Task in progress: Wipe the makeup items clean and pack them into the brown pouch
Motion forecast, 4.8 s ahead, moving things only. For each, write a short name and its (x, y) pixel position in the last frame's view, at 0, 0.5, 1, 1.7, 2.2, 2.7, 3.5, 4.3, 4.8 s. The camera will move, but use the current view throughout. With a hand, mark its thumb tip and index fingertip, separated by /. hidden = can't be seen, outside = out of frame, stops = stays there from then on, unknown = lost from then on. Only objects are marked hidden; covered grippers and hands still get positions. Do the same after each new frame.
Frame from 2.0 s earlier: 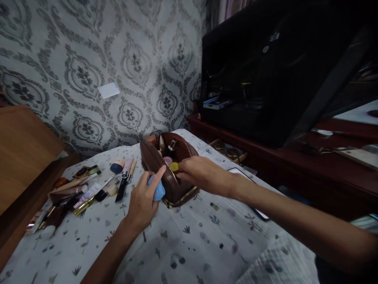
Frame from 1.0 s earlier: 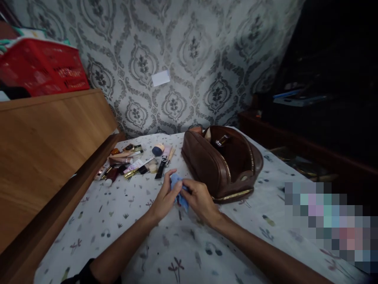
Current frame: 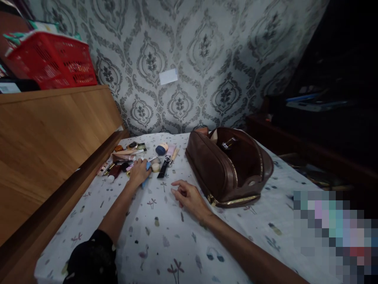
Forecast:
blue cleaning cloth: (147, 172) (149, 168) (148, 166) (155, 168) (169, 178) (163, 182) (175, 186) (170, 186) (172, 188)
glass foundation bottle with black cap: (155, 162) (156, 160) (155, 160) (165, 162) (174, 172) (175, 178) (181, 181) stops
left hand: (150, 168)/(148, 164) (151, 166)/(147, 165) (151, 165)/(147, 163) (159, 167)/(156, 164) (166, 178)/(167, 175) (167, 166)/(164, 174) (178, 176)/(176, 170) (178, 174)/(178, 175) (179, 175)/(178, 178)
right hand: (173, 190)/(172, 188) (174, 192)/(171, 190) (174, 191)/(170, 190) (174, 192)/(170, 189) (174, 192)/(170, 190) (177, 190)/(173, 187) (183, 191)/(178, 183) (183, 187)/(180, 178) (185, 178)/(186, 170)

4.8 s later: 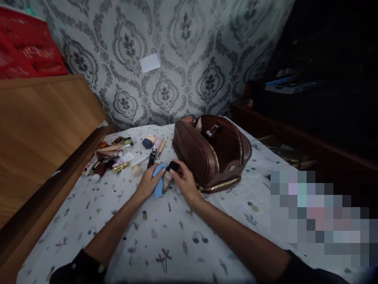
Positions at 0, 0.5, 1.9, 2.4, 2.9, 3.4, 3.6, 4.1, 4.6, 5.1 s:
blue cleaning cloth: (158, 181) (162, 190) (160, 181) (163, 195) (159, 192) (161, 206) (163, 204) (163, 202) (161, 199) (158, 193)
glass foundation bottle with black cap: (169, 174) (169, 174) (170, 188) (170, 186) (169, 189) (172, 183) (170, 181) (169, 178) stops
left hand: (164, 167)/(165, 170) (165, 182)/(164, 180) (161, 175)/(161, 173) (166, 189)/(166, 186) (163, 186)/(165, 180) (172, 198)/(167, 199) (173, 195)/(169, 195) (169, 192)/(165, 193) (165, 186)/(159, 192) (165, 189)/(163, 183)
right hand: (170, 170)/(172, 161) (168, 171)/(173, 164) (165, 172)/(166, 173) (167, 169)/(167, 173) (165, 173)/(165, 173) (170, 168)/(172, 167) (169, 167)/(172, 166) (167, 170)/(169, 162) (166, 172)/(169, 162) (164, 174)/(167, 161)

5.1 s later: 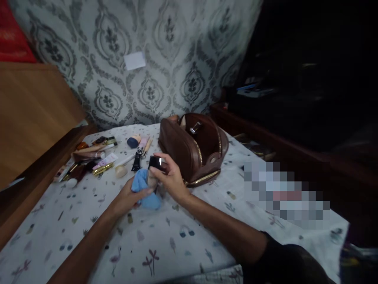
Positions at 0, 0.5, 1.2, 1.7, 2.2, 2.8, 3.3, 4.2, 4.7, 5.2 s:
blue cleaning cloth: (145, 190) (158, 164) (197, 126) (189, 123) (191, 121) (187, 122) (187, 122) (189, 116) (164, 124) (146, 160)
glass foundation bottle with black cap: (154, 173) (183, 150) (210, 132) (194, 131) hidden hidden hidden (194, 128) stops
left hand: (151, 185)/(149, 180) (171, 162)/(164, 155) (189, 125)/(199, 126) (186, 123)/(194, 122) (185, 122)/(193, 122) (183, 122)/(193, 121) (182, 123)/(194, 121) (182, 118)/(195, 113) (167, 123)/(170, 116) (151, 156)/(151, 151)
right hand: (150, 170)/(154, 157) (185, 155)/(172, 136) (212, 132)/(206, 122) (201, 134)/(194, 127) unknown

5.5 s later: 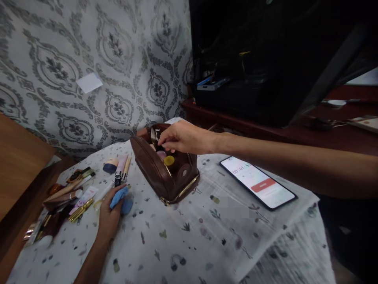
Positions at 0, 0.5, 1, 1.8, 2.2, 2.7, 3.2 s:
blue cleaning cloth: (121, 199) (124, 202) (130, 201) (128, 201) (126, 205) (83, 200) (91, 199)
left hand: (124, 195)/(125, 186) (124, 200)/(129, 190) (131, 205)/(135, 193) (131, 202)/(131, 191) (128, 203)/(130, 195) (80, 206)/(77, 198) (89, 202)/(89, 194)
right hand: (166, 144)/(160, 148) (138, 245)/(153, 237) (121, 228)/(120, 225) (121, 206)/(126, 191) (116, 212)/(131, 208) (115, 207)/(133, 212) (113, 210)/(131, 213)

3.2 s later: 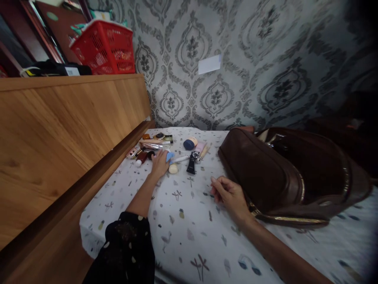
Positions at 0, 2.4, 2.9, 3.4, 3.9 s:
blue cleaning cloth: (169, 157) (153, 154) (194, 159) (195, 169) (206, 186)
black cosmetic tube: (193, 163) (193, 163) (193, 163) (197, 161) (213, 191)
left hand: (168, 159)/(170, 153) (148, 157)/(158, 147) (195, 161)/(193, 157) (192, 172)/(191, 162) (215, 191)/(211, 185)
right hand: (210, 178)/(214, 191) (212, 179)/(216, 191) (213, 178)/(217, 191) (212, 179)/(216, 190) (215, 179)/(212, 182)

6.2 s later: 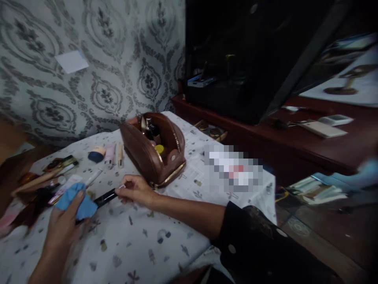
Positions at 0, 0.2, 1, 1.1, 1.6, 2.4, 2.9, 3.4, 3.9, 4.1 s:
blue cleaning cloth: (77, 202) (75, 197) (85, 199) (90, 198) (105, 200) (86, 199) (90, 200) (85, 201) (94, 195) (106, 192)
black cosmetic tube: (102, 200) (98, 187) (83, 195) (79, 193) (90, 180) (108, 185) (112, 185) (113, 182) (130, 171) (141, 162)
left hand: (89, 188)/(88, 191) (62, 190)/(71, 188) (68, 189)/(88, 187) (74, 190)/(91, 185) (106, 197)/(107, 187) (94, 194)/(96, 190) (98, 195)/(98, 191) (95, 197)/(92, 188) (107, 193)/(101, 187) (121, 192)/(110, 180)
right hand: (111, 192)/(123, 188) (116, 184)/(127, 183) (104, 204)/(116, 202) (106, 201)/(116, 205) (111, 188)/(122, 198) (109, 185)/(119, 192) (109, 186)/(122, 187) (108, 183)/(116, 181) (136, 165)/(140, 167) (147, 158)/(148, 161)

